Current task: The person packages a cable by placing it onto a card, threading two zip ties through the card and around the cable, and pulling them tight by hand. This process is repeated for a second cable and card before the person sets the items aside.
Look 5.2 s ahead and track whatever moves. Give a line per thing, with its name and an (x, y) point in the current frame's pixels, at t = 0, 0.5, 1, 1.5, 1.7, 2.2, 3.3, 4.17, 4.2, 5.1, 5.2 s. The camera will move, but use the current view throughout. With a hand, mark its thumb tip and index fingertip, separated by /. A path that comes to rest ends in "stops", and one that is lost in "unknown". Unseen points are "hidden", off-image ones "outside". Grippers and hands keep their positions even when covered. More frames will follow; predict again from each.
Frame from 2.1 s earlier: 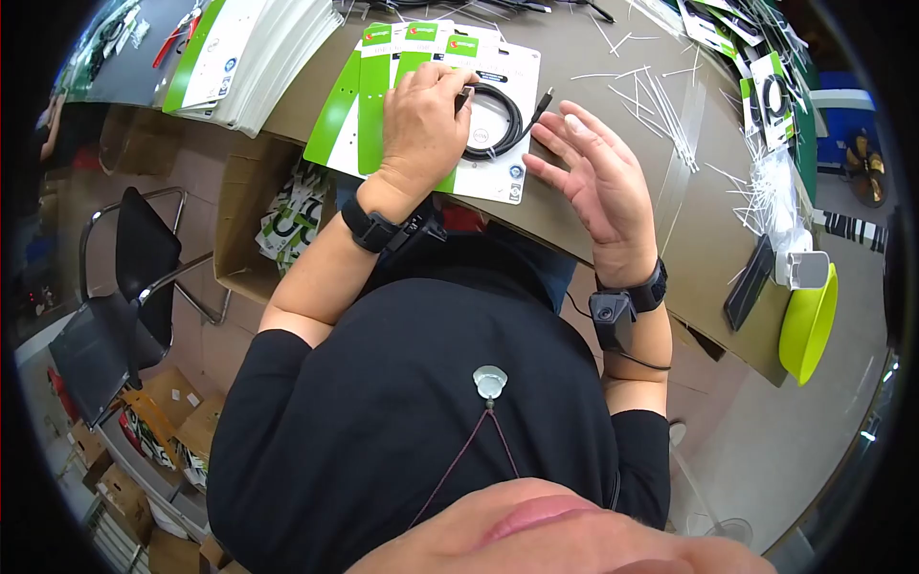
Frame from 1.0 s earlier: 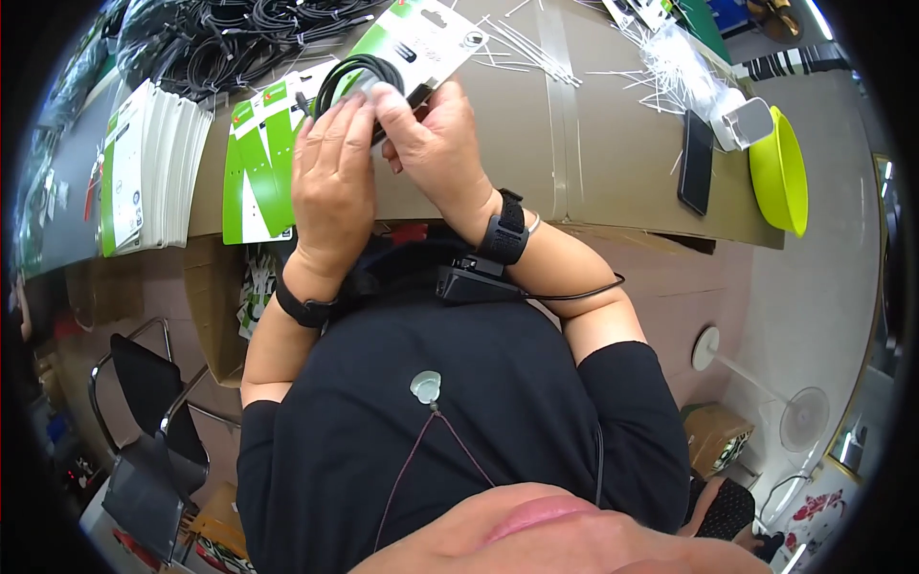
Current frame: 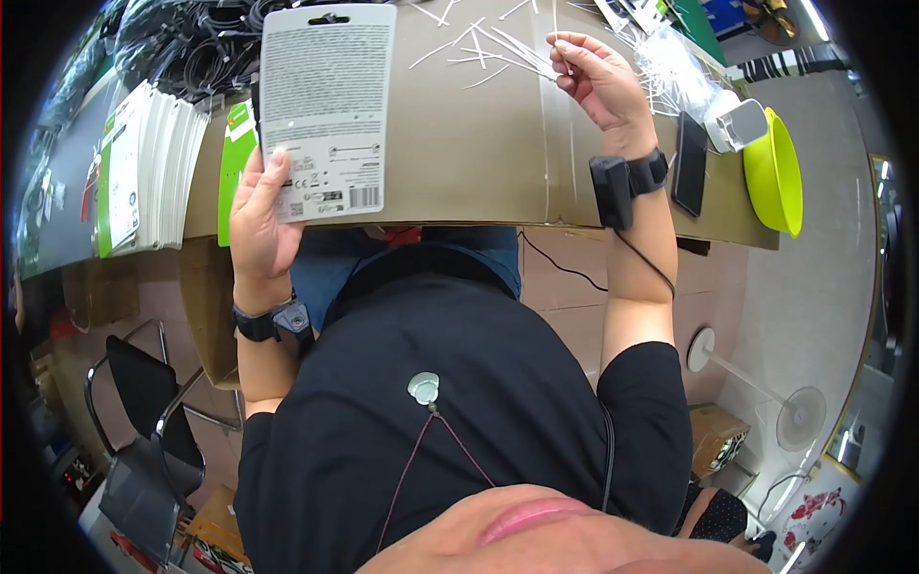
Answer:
green and white packaging card: (326, 112) (276, 130) (291, 119) (345, 149) (354, 186) (385, 204) (350, 213) (356, 198) (356, 198) (369, 200) (369, 198)
coiled black cable: (256, 108) (214, 161) (239, 155) (289, 179) (315, 187) (343, 201) (329, 202) (330, 194) (331, 194) hidden hidden
white zip tie: (556, 32) (299, 170) (299, 170) (317, 190) (308, 159) (344, 199) (336, 215) (357, 236) (361, 239) (387, 179) (393, 180)
left hand: (273, 155)/(287, 122) (234, 187)/(249, 156) (257, 194)/(262, 168) (296, 219)/(302, 178) (297, 212)/(309, 181) (331, 240)/(347, 219) (333, 234)/(339, 218) (320, 221)/(323, 206) (320, 221)/(322, 206) (376, 182)/(374, 171) (380, 190)/(381, 181)
right hand: (564, 42)/(550, 41) (336, 193)/(350, 192) (334, 190)/(345, 191) (328, 201)/(330, 195) (335, 170)/(341, 148) (369, 161)/(358, 163) (353, 213)/(338, 206) (380, 245)/(360, 244) (381, 246)/(362, 246) (408, 167)/(400, 163) (409, 168)/(402, 160)

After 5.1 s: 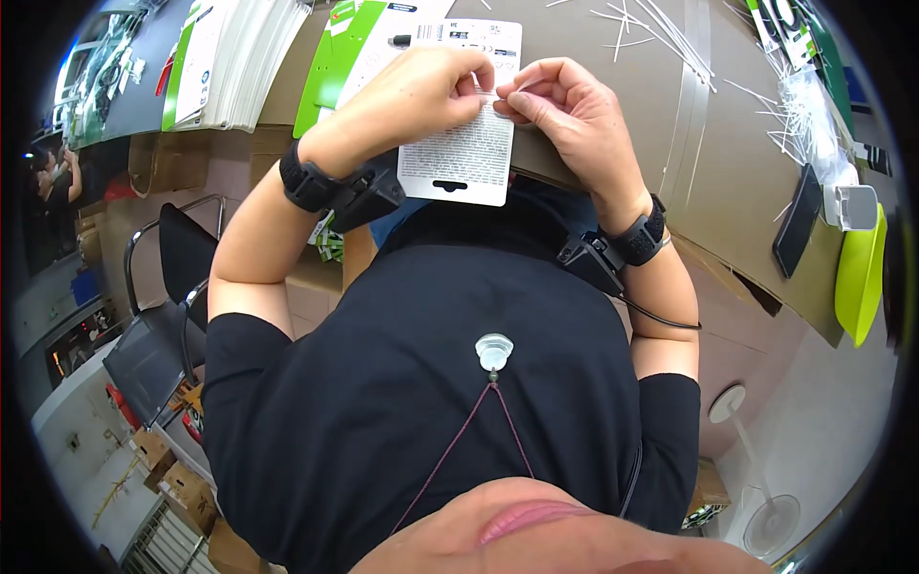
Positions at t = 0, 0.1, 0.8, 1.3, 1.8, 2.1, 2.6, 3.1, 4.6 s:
green and white packaging card: (462, 115) (464, 113) (462, 112) (455, 115) (451, 114) (442, 117) (376, 77) (417, 128) (423, 109)
white zip tie: (491, 95) (497, 98) (494, 97) (481, 99) (497, 79) (480, 85) (397, 143) (419, 155) (426, 135)
left hand: (476, 96)/(477, 84) (479, 106)/(483, 97) (474, 93)/(478, 87) (470, 99)/(469, 88) (451, 106)/(482, 82) (440, 121)/(475, 97) (292, 88)/(289, 59) (401, 109)/(387, 86) (397, 112)/(414, 72)
right hand: (520, 86)/(510, 80) (521, 88)/(513, 78) (511, 106)/(510, 81) (486, 100)/(501, 80) (498, 84)/(499, 75) (479, 95)/(482, 77) (458, 116)/(428, 61) (456, 151)/(446, 126) (438, 92)/(430, 69)

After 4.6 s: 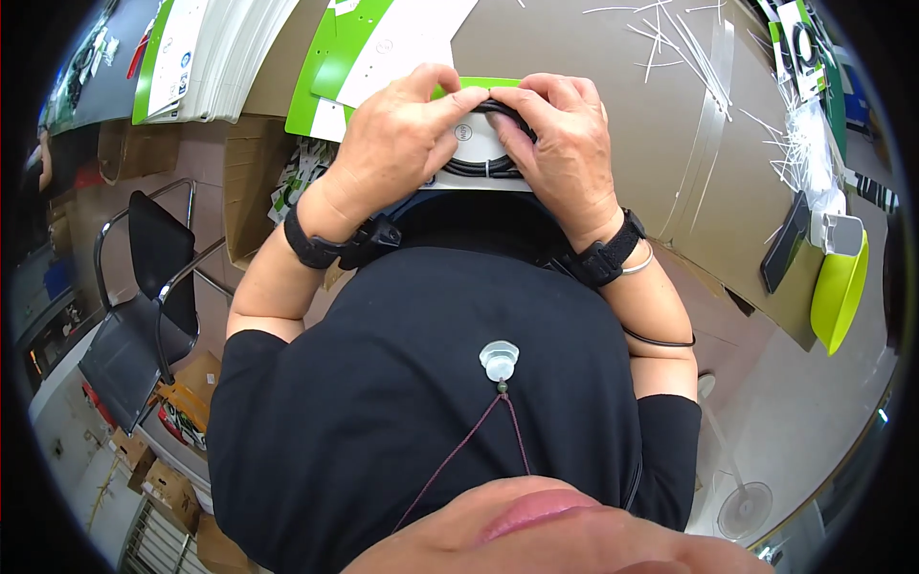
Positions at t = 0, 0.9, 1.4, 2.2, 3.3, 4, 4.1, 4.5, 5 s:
green and white packaging card: (485, 135) (553, 164) (567, 114) (306, 96) (611, 121) (671, 101) (672, 104) (693, 110) (709, 127)
coiled black cable: (485, 138) (527, 153) (519, 117) hidden (560, 133) (653, 118) (654, 120) (680, 130) (696, 146)
white zip tie: (487, 168) (540, 196) (554, 161) (346, 152) hidden hidden hidden hidden hidden
white zip tie: hidden hidden (733, 77) (524, 127) (617, 167) (678, 114) (678, 122) (674, 124) (678, 136)
left hand: (449, 131)/(479, 87) (517, 137)/(505, 120) (493, 90)/(514, 71) (287, 85)/(477, 72) (536, 111)/(539, 52) (652, 99)/(645, 71) (657, 103)/(650, 75) (672, 127)/(670, 92) (684, 148)/(688, 102)
right hand: (504, 117)/(502, 90) (642, 118)/(654, 97) (743, 110)/(747, 101) (604, 185)/(620, 181) (631, 171)/(645, 161) (692, 147)/(681, 141) (689, 153)/(682, 149) (681, 150)/(675, 150) (684, 163)/(676, 159)

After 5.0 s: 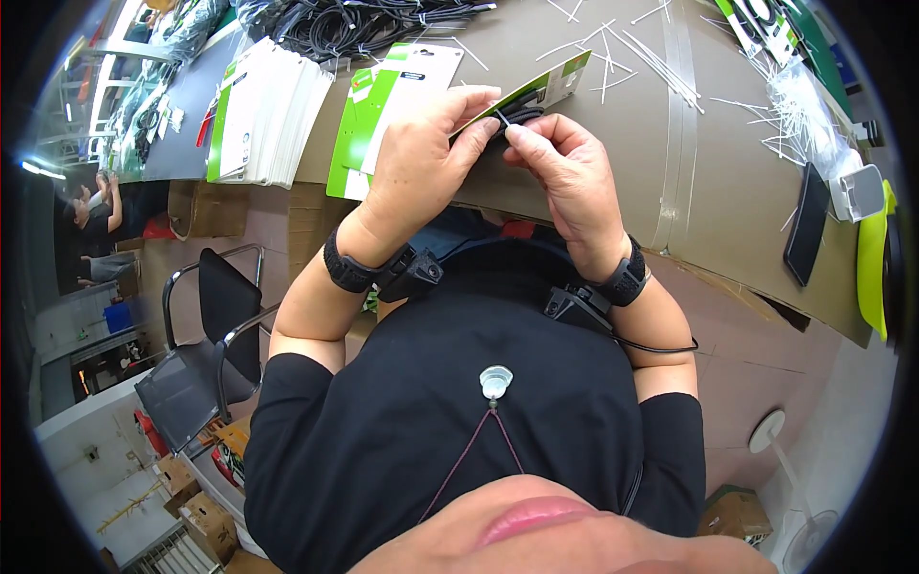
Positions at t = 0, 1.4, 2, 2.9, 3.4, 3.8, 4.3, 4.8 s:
green and white packaging card: (514, 100) (485, 127) (455, 130) (463, 150) (456, 150) (452, 158) (448, 153) (445, 164)
coiled black cable: (510, 118) hidden hidden (455, 153) (453, 151) (445, 162) stops
white zip tie: (504, 119) (501, 125) (442, 79) (440, 129) (432, 128) (424, 138) (417, 138) (425, 142)
left hand: (492, 123)/(491, 93) (481, 168)/(505, 138) (448, 172)/(468, 142) (440, 149)/(434, 123) (430, 137)/(429, 128) (425, 143)/(420, 138) (419, 146)/(416, 141) (421, 152)/(393, 131)
right hand: (515, 135)/(516, 135) (520, 97)/(530, 87) (457, 86)/(466, 77) (469, 129)/(478, 113) (479, 122)/(484, 117) (465, 129)/(463, 110) (430, 169)/(442, 120) (452, 142)/(452, 123)

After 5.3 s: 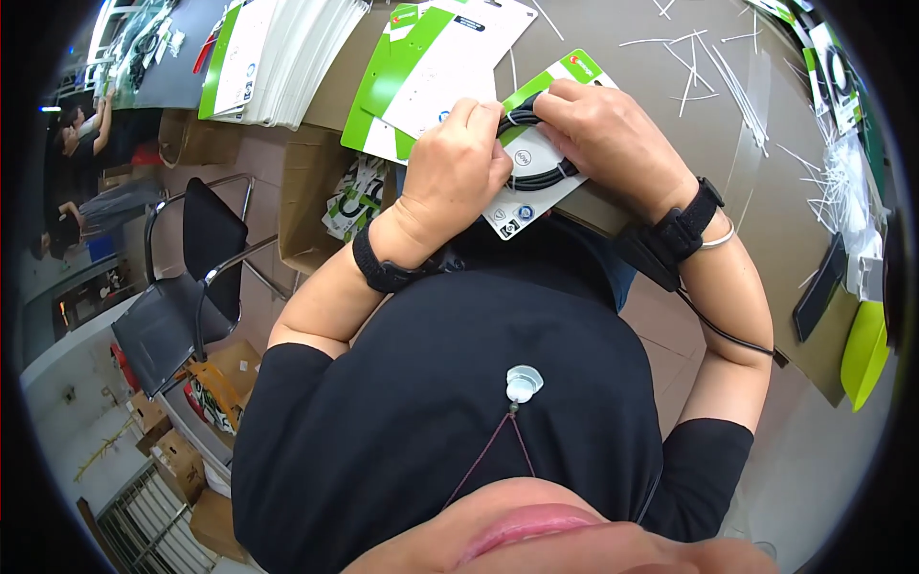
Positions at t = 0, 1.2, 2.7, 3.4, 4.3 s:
green and white packaging card: (534, 143) (508, 113) (547, 137) (480, 115) (394, 72)
coiled black cable: (531, 149) (503, 125) (528, 173) (470, 136) (379, 78)
white zip tie: (561, 171) (543, 130) hidden (528, 134) (401, 39)
white zip tie: (510, 118) (465, 105) hidden (418, 108) hidden
white zip tie: hidden hidden hidden (716, 107) (560, 41)
left hand: (493, 144)/(496, 115) (478, 112)/(498, 93) (489, 148)/(514, 116) (418, 149)/(439, 85) (353, 106)/(398, 75)
right hand: (546, 125)/(553, 116) (549, 154)/(550, 111) (547, 116)/(556, 83) (729, 139)/(742, 128) (583, 93)/(562, 80)

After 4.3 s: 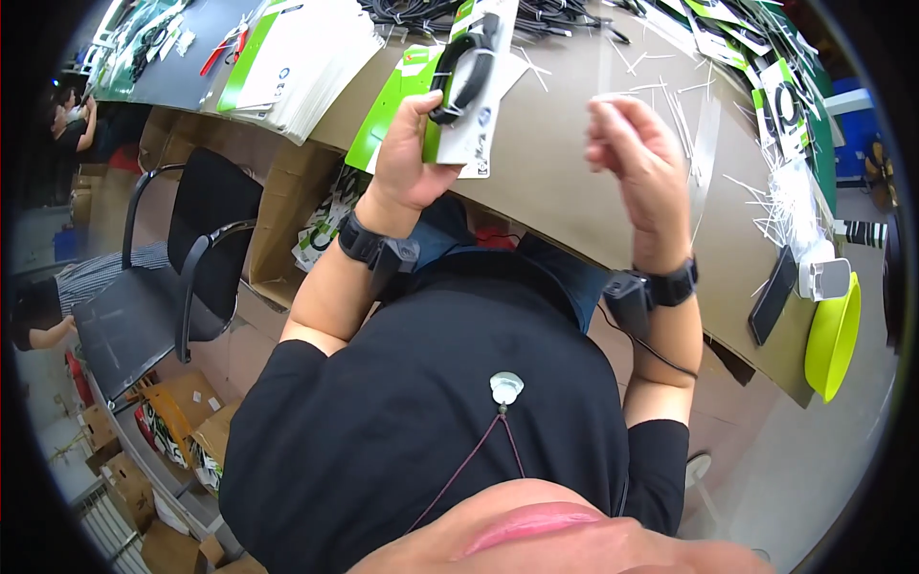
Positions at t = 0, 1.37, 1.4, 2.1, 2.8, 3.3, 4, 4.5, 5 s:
green and white packaging card: (474, 75) (431, 82) (431, 81) (495, 60) (533, 54) (626, 212) (528, 85) (527, 102) (448, 81)
coiled black cable: (461, 76) (412, 74) (411, 74) (496, 75) (537, 92) (532, 94) (525, 97) (520, 112) (569, 98)
white zip tie: (485, 52) hidden hidden (537, 63) (581, 81) (578, 80) (574, 79) (572, 106) (610, 88)
white zip tie: hidden hidden hidden (456, 70) (488, 113) (477, 154) (477, 86) (472, 98) (529, 86)
white zip tie: (600, 75) (474, 140) (474, 140) (496, 142) (538, 127) (598, 63) (522, 146) (516, 161) (568, 143)
left hand: (437, 92)/(472, 79) (390, 101)/(454, 104) (389, 101)/(454, 103) (466, 95)/(476, 71) (513, 126)/(497, 92) (545, 181)/(547, 153) (488, 120)/(502, 78) (487, 136)/(504, 98) (446, 93)/(513, 114)
right hand: (612, 107)/(595, 100) (523, 162)/(524, 155) (522, 161)/(523, 154) (529, 139)/(529, 121) (551, 141)/(551, 149) (547, 154)/(544, 146) (584, 142)/(585, 120) (549, 166)/(542, 139) (603, 151)/(604, 132)

